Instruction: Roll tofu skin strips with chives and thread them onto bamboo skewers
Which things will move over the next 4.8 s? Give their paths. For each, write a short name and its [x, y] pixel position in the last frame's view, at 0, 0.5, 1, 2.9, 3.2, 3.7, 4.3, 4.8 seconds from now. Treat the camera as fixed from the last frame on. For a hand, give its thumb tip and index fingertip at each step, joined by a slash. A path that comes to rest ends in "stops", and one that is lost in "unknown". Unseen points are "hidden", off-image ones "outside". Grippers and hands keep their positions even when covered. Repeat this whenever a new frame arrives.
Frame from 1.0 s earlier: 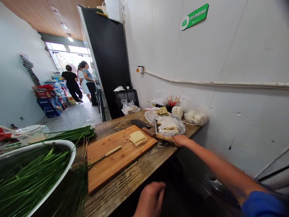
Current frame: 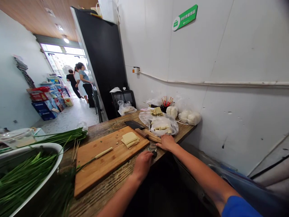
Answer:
bundle of bamboo skewers: [153, 137] [161, 145] stops
small black and metal tool: [154, 153] [175, 152] hidden [180, 129] stops
single bamboo skewer: hidden hidden hidden hidden [143, 193] [113, 144] [108, 147] hidden
left hand: [151, 156]/[155, 157] [150, 160]/[152, 156] [107, 153]/[109, 152] [165, 170]/[166, 162] [137, 178]/[137, 187] [99, 161]/[100, 162] [98, 161]/[99, 163] [97, 158]/[100, 157]
right hand: [158, 144]/[162, 140] [175, 143]/[173, 145] unknown

